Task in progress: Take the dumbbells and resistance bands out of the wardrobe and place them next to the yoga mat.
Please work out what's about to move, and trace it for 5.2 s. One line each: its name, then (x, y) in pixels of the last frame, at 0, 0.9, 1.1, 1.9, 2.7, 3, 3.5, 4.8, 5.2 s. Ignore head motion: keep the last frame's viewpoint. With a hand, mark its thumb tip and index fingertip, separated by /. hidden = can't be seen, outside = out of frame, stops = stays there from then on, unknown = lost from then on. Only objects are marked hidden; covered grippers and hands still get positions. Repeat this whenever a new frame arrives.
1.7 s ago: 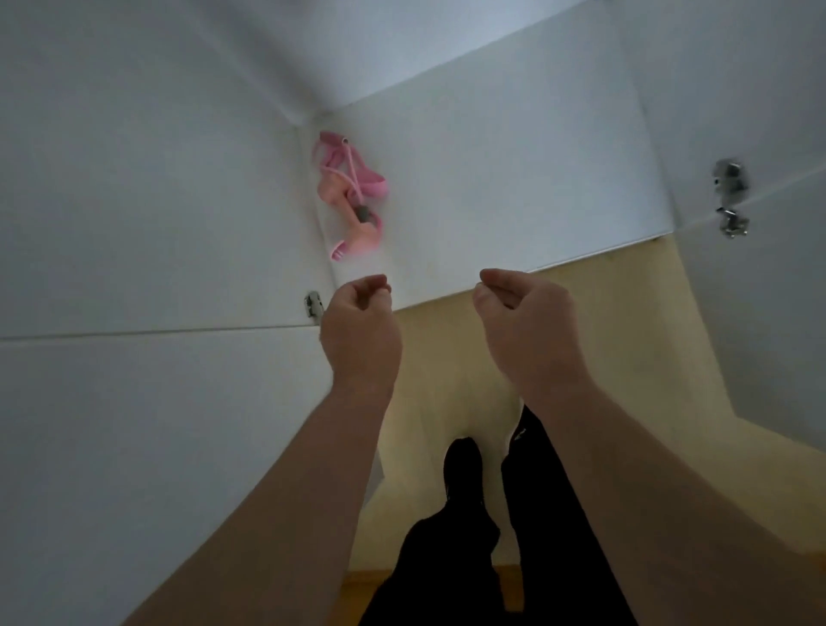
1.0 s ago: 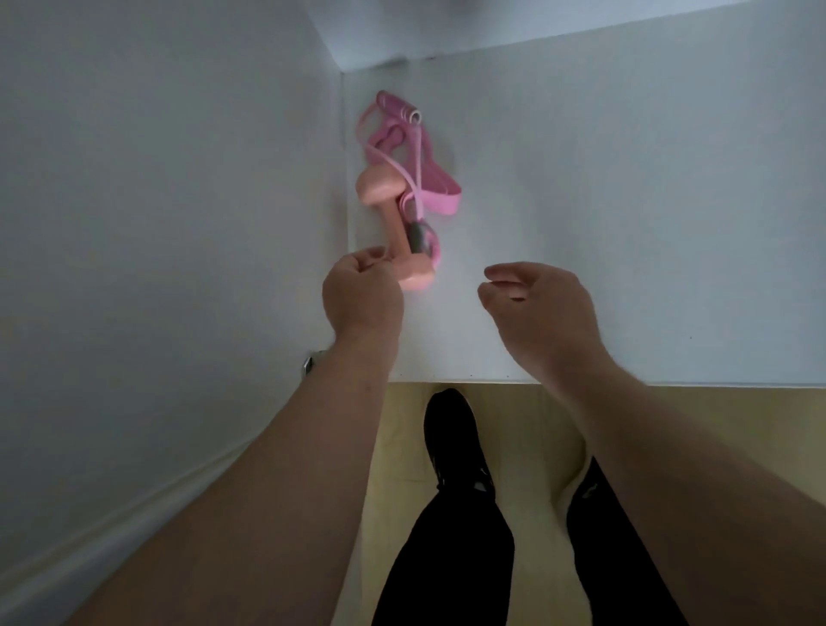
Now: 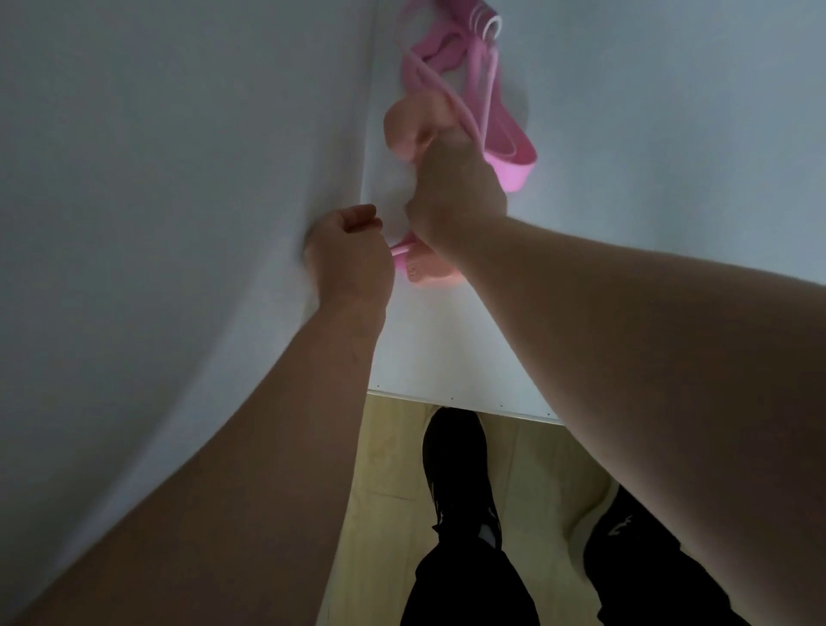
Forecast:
peach-pink dumbbell: (430, 190) (529, 207) (491, 205) (604, 239) outside outside outside hidden hidden
pink tube resistance band with grey sleeve: (478, 110) (450, 212) (450, 222) (534, 240) (783, 448) (816, 510) outside hidden hidden
flat pink resistance band with heart-shaped handles: (512, 163) (512, 163) (512, 163) (468, 164) (523, 279) (553, 323) (754, 493) hidden hidden
left hand: (368, 249)/(379, 216) (429, 210)/(428, 198) (437, 230)/(436, 218) (455, 172)/(428, 152) (556, 242)/(550, 288) (563, 293)/(587, 302) outside unknown
right hand: (430, 179)/(425, 163) (493, 154)/(493, 175) (449, 162)/(458, 180) (531, 188)/(558, 197) outside/(778, 284) outside/(825, 390) outside unknown

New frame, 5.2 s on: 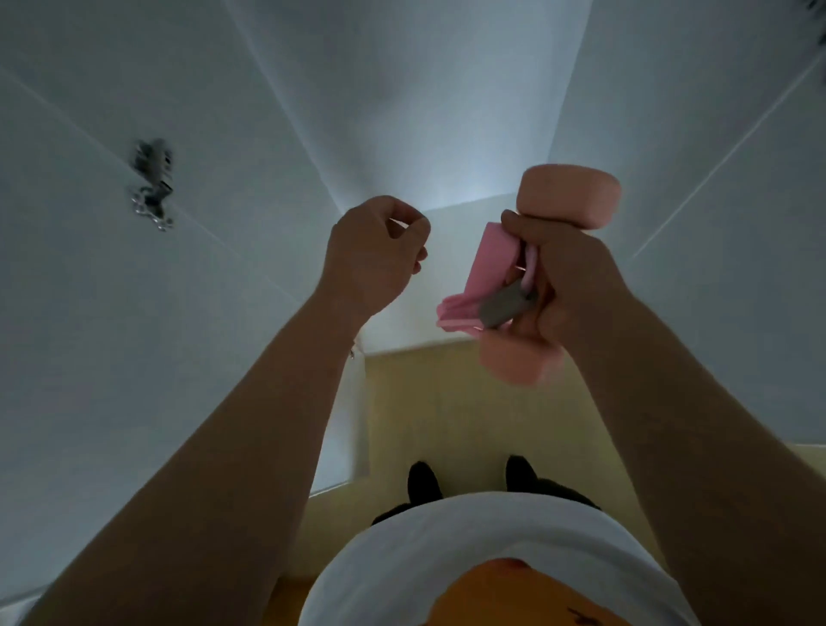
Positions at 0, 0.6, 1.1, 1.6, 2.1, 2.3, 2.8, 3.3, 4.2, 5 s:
peach-pink dumbbell: (542, 281) (565, 60) hidden hidden hidden hidden hidden hidden outside (651, 70)
pink tube resistance band with grey sleeve: (506, 303) (486, 158) hidden hidden hidden hidden hidden outside outside (519, 116)
flat pink resistance band with heart-shaped handles: (490, 262) (419, 67) hidden hidden hidden hidden hidden hidden outside outside
white wardrobe door with black knob: (103, 336) (103, 336) (103, 336) (103, 336) (103, 336) outside outside outside outside outside
left hand: (422, 221)/(423, 227) outside/(218, 3) unknown
right hand: (496, 220)/(510, 238) outside unknown

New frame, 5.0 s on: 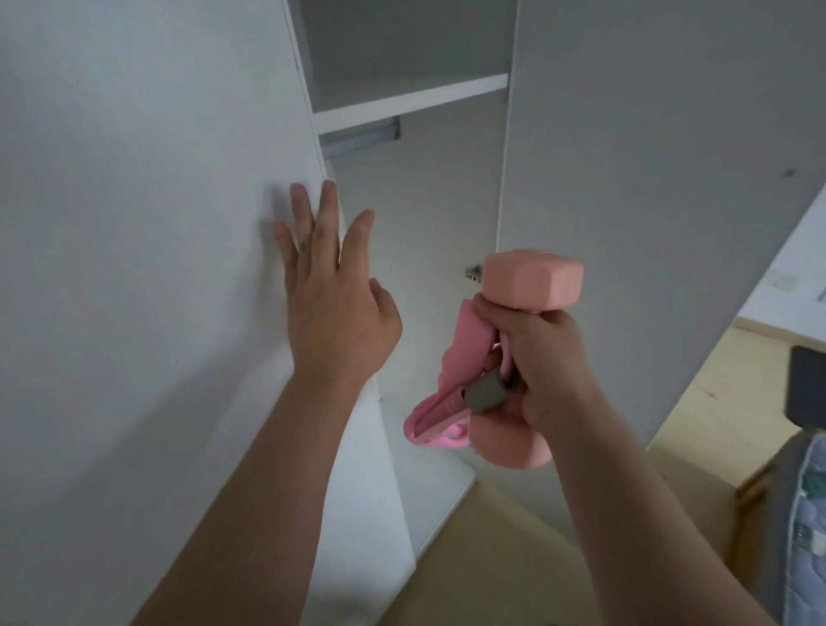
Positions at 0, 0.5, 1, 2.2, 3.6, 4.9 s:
peach-pink dumbbell: (523, 364) (812, 404) outside (748, 405) (624, 380) outside
pink tube resistance band with grey sleeve: (488, 391) (750, 420) outside (698, 422) (585, 397) outside
flat pink resistance band with heart-shaped handles: (469, 345) (733, 365) outside (682, 370) (572, 354) (803, 269)
white wardrobe door with black knob: (168, 310) (403, 327) (403, 327) (403, 327) (403, 327) hidden
white wardrobe door with black knob: (632, 239) (632, 239) (651, 200) (483, 219) (422, 257) hidden
left hand: (358, 285)/(361, 212) (656, 289)/(733, 230) (824, 248)/outside (530, 309)/(537, 270) (439, 289)/(441, 256) (811, 264)/(804, 263)
right hand: (472, 304)/(482, 319) (760, 315)/(778, 336) outside (698, 327)/(714, 349) (587, 315)/(599, 333) outside

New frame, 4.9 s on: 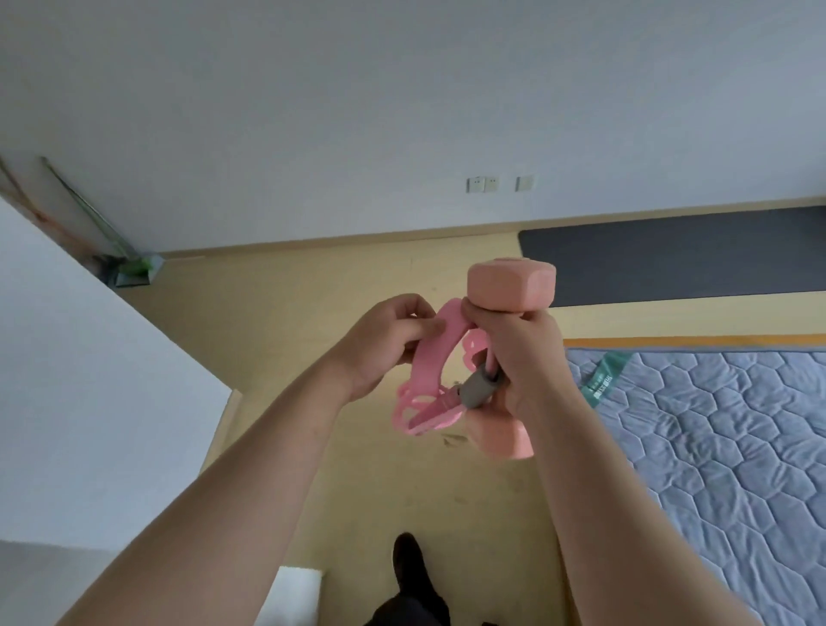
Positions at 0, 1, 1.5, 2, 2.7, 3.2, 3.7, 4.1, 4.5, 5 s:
peach-pink dumbbell: (506, 361) (619, 151) (663, 105) (762, 82) outside outside outside outside outside outside
pink tube resistance band with grey sleeve: (479, 386) (598, 170) (646, 120) (744, 86) outside outside outside outside outside outside
flat pink resistance band with heart-shaped handles: (436, 343) (596, 123) (656, 71) (749, 67) outside outside outside outside outside outside
left hand: (443, 327)/(433, 333) (593, 137)/(595, 131) (659, 77)/(658, 75) (752, 71)/(749, 78) outside outside outside outside outside outside
right hand: (462, 307)/(476, 325) (620, 136)/(619, 145) (669, 85)/(668, 99) (775, 76)/(775, 78) outside outside outside outside outside outside

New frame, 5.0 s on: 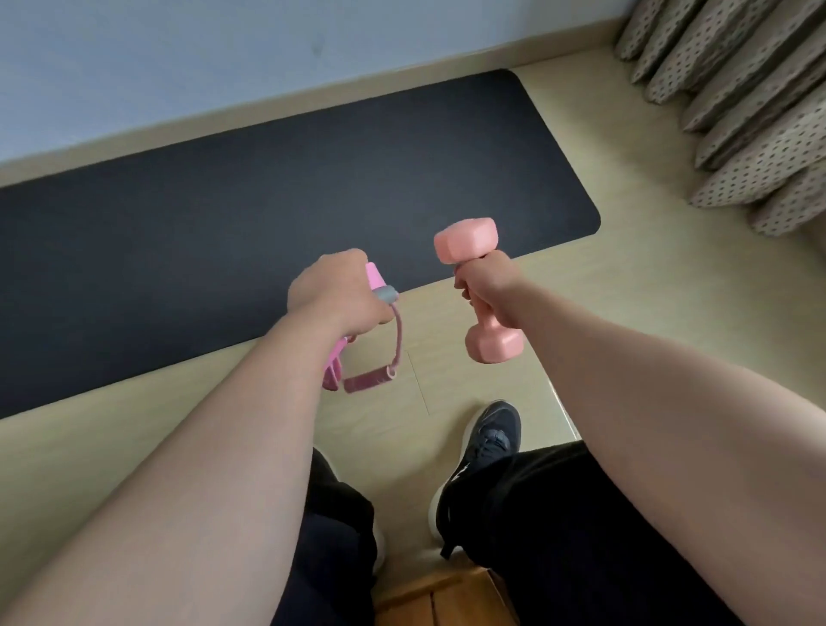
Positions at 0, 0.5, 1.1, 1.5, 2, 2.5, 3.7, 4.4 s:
peach-pink dumbbell: (480, 294) (512, 301) (529, 282) (528, 283) (529, 280) (532, 276) (546, 268) (546, 268)
pink tube resistance band with grey sleeve: (385, 296) (429, 329) (427, 340) (426, 342) (416, 338) (407, 333) (292, 343) (297, 349)
flat pink resistance band with heart-shaped handles: (373, 275) (428, 310) (435, 322) (435, 322) (425, 319) (416, 314) (244, 360) (257, 348)
left hand: (384, 301)/(364, 289) (427, 326)/(416, 318) (427, 337)/(417, 327) (428, 337)/(417, 328) (417, 333)/(406, 323) (408, 328)/(395, 320) (267, 326)/(274, 345) (249, 369)/(238, 361)
right hand: (465, 284)/(458, 280) (493, 294)/(482, 284) (507, 281)/(496, 272) (511, 290)/(509, 274) (479, 287)/(491, 264) (482, 285)/(489, 273) (317, 328)/(337, 334) (303, 339)/(316, 359)

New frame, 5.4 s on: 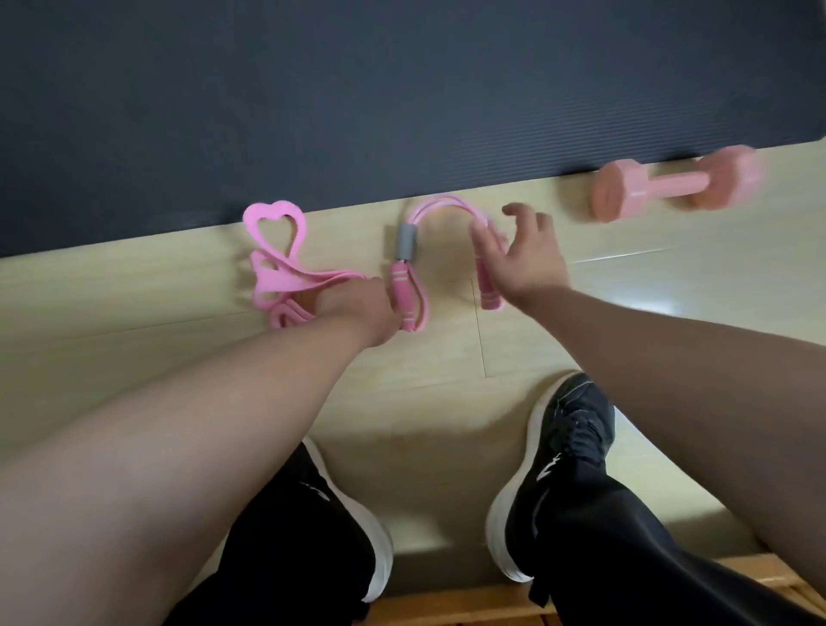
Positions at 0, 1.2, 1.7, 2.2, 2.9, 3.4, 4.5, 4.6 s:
flat pink resistance band with heart-shaped handles: (299, 278) (285, 264) (283, 270) (261, 278) (144, 255) (138, 282) (207, 307) (205, 305)
left hand: (399, 292)/(379, 310) (325, 272)/(324, 247) (355, 291)/(342, 260) (312, 288)/(312, 252) (109, 277)/(99, 239) (73, 303)/(104, 281) (135, 336)/(126, 297) (130, 333)/(127, 297)
right hand: (477, 224)/(505, 215) (583, 267)/(602, 239) (530, 272)/(561, 235) (430, 270)/(445, 222) (196, 266)/(204, 260) (188, 282)/(180, 267) (279, 307)/(262, 283) (278, 304)/(256, 279)

